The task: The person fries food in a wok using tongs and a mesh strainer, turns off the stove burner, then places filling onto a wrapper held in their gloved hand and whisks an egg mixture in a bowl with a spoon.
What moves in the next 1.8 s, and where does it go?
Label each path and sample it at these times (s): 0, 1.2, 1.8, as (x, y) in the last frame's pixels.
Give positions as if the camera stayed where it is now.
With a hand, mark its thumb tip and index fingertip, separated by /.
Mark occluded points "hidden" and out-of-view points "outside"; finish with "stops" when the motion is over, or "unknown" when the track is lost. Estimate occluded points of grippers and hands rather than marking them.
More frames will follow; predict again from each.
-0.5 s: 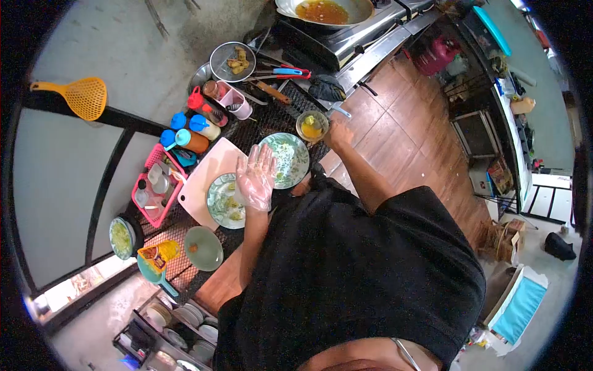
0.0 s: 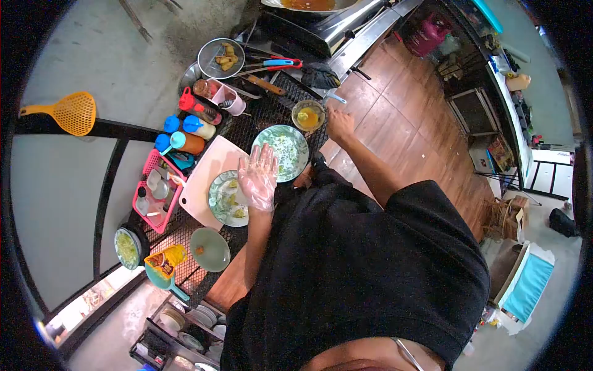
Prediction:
metal spoon: (321, 109) (312, 121) (311, 130)
left hand: (240, 157)/(258, 145) (278, 117)/(283, 118) (280, 116)/(283, 116)
right hand: (331, 121)/(330, 111) (320, 134)/(319, 123) (320, 132)/(319, 134)

